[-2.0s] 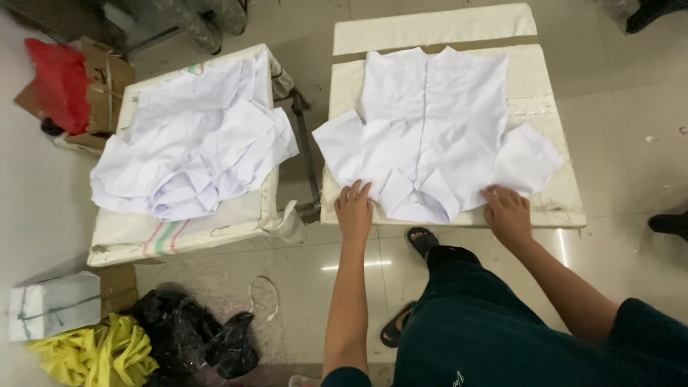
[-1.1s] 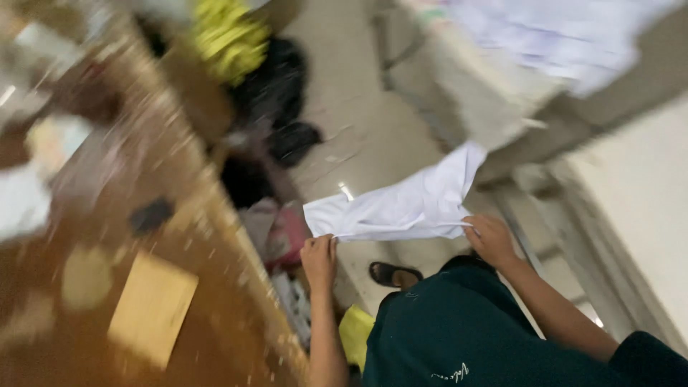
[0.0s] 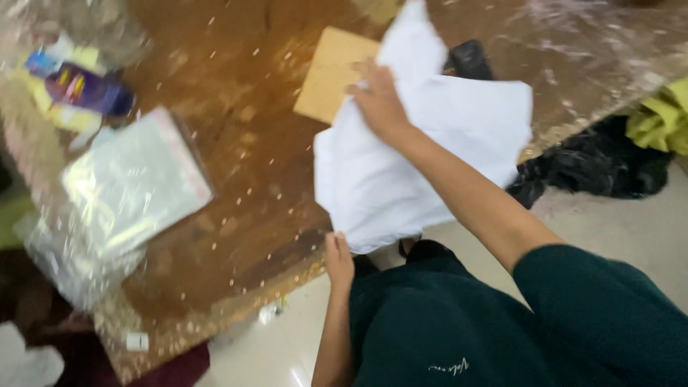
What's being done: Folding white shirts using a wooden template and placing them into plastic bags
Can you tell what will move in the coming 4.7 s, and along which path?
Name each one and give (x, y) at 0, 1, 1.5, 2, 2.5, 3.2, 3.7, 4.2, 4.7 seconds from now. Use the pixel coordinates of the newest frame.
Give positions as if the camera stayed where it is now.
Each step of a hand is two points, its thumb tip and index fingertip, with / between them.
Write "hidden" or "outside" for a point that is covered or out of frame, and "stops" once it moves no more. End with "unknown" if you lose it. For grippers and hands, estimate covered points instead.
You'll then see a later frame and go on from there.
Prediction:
white shirt: (425, 156) (343, 180) (343, 168) (343, 172) (338, 176) (350, 176) stops
wooden folding board: (339, 77) (339, 77) (352, 70) (349, 46) (341, 40) (296, 205) (288, 205) stops
left hand: (340, 236)/(342, 242) (295, 187)/(281, 174) (295, 179)/(280, 166) (293, 184)/(275, 169) (298, 261)/(289, 250) (257, 259)/(243, 252) (256, 275)/(252, 274) (326, 286)/(319, 287) (315, 267)/(318, 266)
right hand: (356, 96)/(354, 80) (355, 155)/(361, 132) (395, 67)/(400, 59) (384, 36)/(397, 25) outside (301, 193)/(302, 170) (441, 212)/(452, 200) (435, 201)/(450, 198) (438, 198)/(444, 190)

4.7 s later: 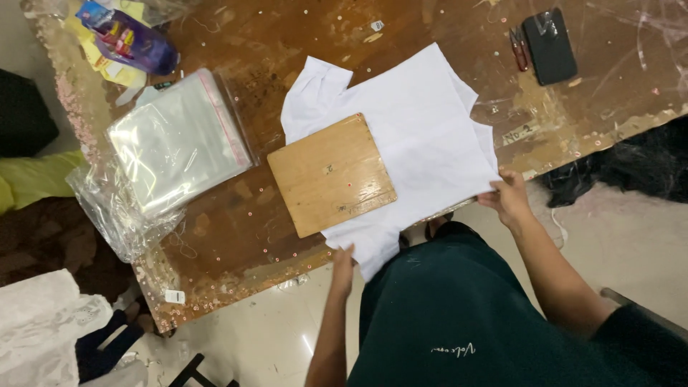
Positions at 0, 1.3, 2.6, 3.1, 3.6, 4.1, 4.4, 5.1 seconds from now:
white shirt: (400, 156) (387, 124) (386, 151) (377, 151) (393, 145) (393, 141) (364, 153) (333, 172)
wooden folding board: (331, 175) (331, 175) (331, 175) (331, 175) (331, 175) (331, 175) (331, 175) (300, 187)
left hand: (353, 241)/(356, 240) (315, 134)/(313, 130) (322, 159)/(309, 158) (318, 172)/(315, 163) (386, 152)/(374, 139) (480, 153)/(478, 130) (421, 175)/(417, 174) (320, 226)/(321, 235)
right hand: (492, 183)/(499, 175) (479, 84)/(504, 69) (403, 125)/(396, 107) (419, 101)/(420, 85) (443, 70)/(447, 69) (445, 63)/(447, 62) (381, 78)/(375, 76) (315, 137)/(310, 125)

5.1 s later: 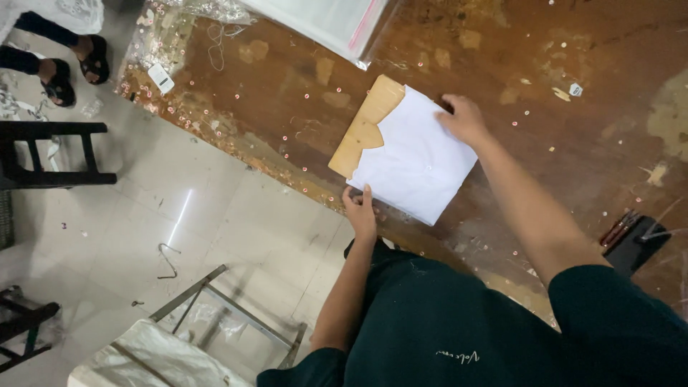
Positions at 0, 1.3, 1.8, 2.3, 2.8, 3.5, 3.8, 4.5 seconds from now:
white shirt: (417, 156) (447, 160) (457, 154) (465, 152) (470, 149) (447, 169) (441, 172) (444, 151)
wooden folding board: (368, 127) (438, 221) (454, 214) (468, 232) (507, 268) (586, 138) stops
left hand: (365, 187)/(351, 189) (405, 197)/(394, 187) (393, 161)/(392, 157) (455, 140)/(459, 121) (468, 205)/(482, 185) (406, 187)/(380, 178) (408, 195)/(390, 183) (428, 183)/(439, 169)
right hand: (437, 113)/(443, 98) (495, 179)/(500, 177) (490, 228)/(485, 226) (471, 259)/(464, 258) (549, 324)/(535, 329) (540, 192)/(543, 187) (473, 189)/(477, 189) (435, 152)/(441, 158)

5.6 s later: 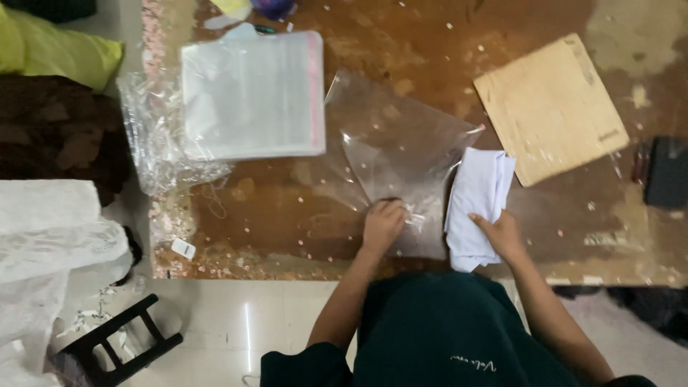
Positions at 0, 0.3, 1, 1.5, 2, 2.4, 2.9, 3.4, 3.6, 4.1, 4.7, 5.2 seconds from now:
white shirt: (478, 206) (525, 232) (497, 246) (470, 185) (480, 196) (466, 189) (468, 182) (461, 152) (457, 161) (452, 162) (449, 163) (454, 168)
clear plastic bag: (398, 151) (405, 186) (445, 176) (473, 183) (484, 192) (465, 189) (468, 182) (460, 157) (458, 167) (452, 169) (451, 172) (455, 176)
left hand: (406, 211)/(402, 211) (444, 244)/(437, 240) (481, 206)/(501, 203) (563, 282)/(571, 269) (486, 249)/(478, 228) (445, 226)/(429, 223) (506, 239)/(492, 224) (433, 233)/(415, 208) (433, 246)/(416, 232) (429, 252)/(429, 244) (401, 238)/(409, 244) (409, 253)/(409, 248)
right hand: (472, 214)/(482, 215) (518, 246)/(529, 246) (519, 268)/(514, 254) (486, 236)/(493, 212) (492, 228)/(498, 198) (475, 236)/(477, 208) (487, 235)/(476, 234) (502, 228)/(511, 202) (493, 245)/(504, 220) (436, 265)/(436, 261) outside (523, 242)/(514, 238)

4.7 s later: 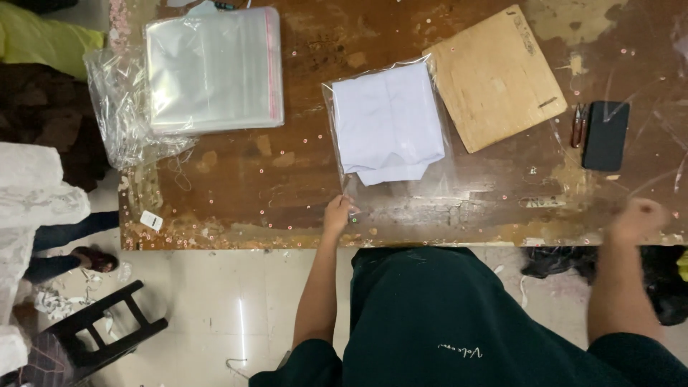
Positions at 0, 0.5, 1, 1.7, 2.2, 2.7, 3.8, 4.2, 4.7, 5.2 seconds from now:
white shirt: (387, 121) (388, 124) (382, 122) (391, 150) (389, 147) (386, 151) hidden hidden outside hidden
clear plastic bag: (389, 131) (390, 132) (384, 129) (391, 150) (389, 149) (386, 151) hidden hidden outside hidden
left hand: (344, 194)/(353, 201) (354, 211)/(354, 206) (357, 213)/(355, 209) (352, 201)/(348, 203) (398, 210)/(396, 189) (385, 227)/(383, 202) (367, 236)/(374, 226) (408, 264)/(418, 251) outside outside
right hand: (619, 194)/(620, 200) (448, 191)/(441, 187) (448, 180)/(448, 178) (449, 178)/(454, 184) (396, 220)/(388, 196) (435, 184)/(437, 169) (407, 173)/(410, 177) (417, 253)/(419, 237) outside outside

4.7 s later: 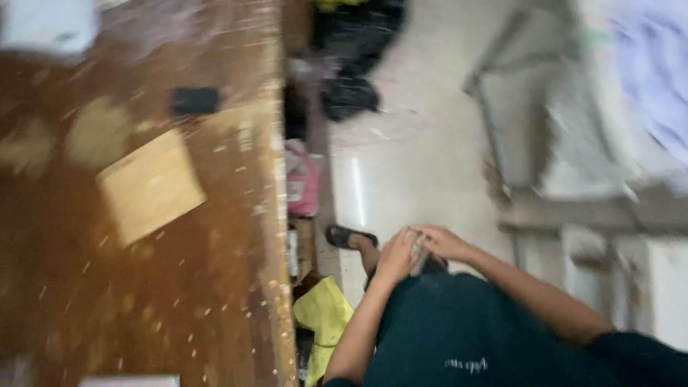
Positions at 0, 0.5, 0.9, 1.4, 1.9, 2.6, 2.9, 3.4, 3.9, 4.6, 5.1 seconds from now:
wooden folding board: (152, 186) (152, 186) (152, 186) (152, 186) (152, 186) (152, 186) (152, 186) (152, 186) (152, 186) (134, 181) (126, 189)
white shirt: (654, 81) (654, 81) (654, 81) (664, 84) (548, 81) (419, 252) (416, 205) (277, 161) (254, 269) (257, 232) (259, 231)
left hand: (420, 254)/(417, 236) (566, 184)/(577, 174) (643, 11)/(656, 3) outside outside (364, 270)/(370, 267) (315, 258)/(319, 250) (228, 313)/(226, 305) (204, 360)/(193, 366) (182, 300)/(167, 307) (213, 312)/(197, 322)
right hand: (417, 244)/(410, 230) (603, 202)/(597, 194) outside outside (569, 118)/(575, 104) (491, 256)/(489, 255) (440, 155)/(435, 146) (111, 211)/(101, 220) (198, 249)/(188, 236) (150, 154)/(149, 149) (117, 166)/(127, 150)

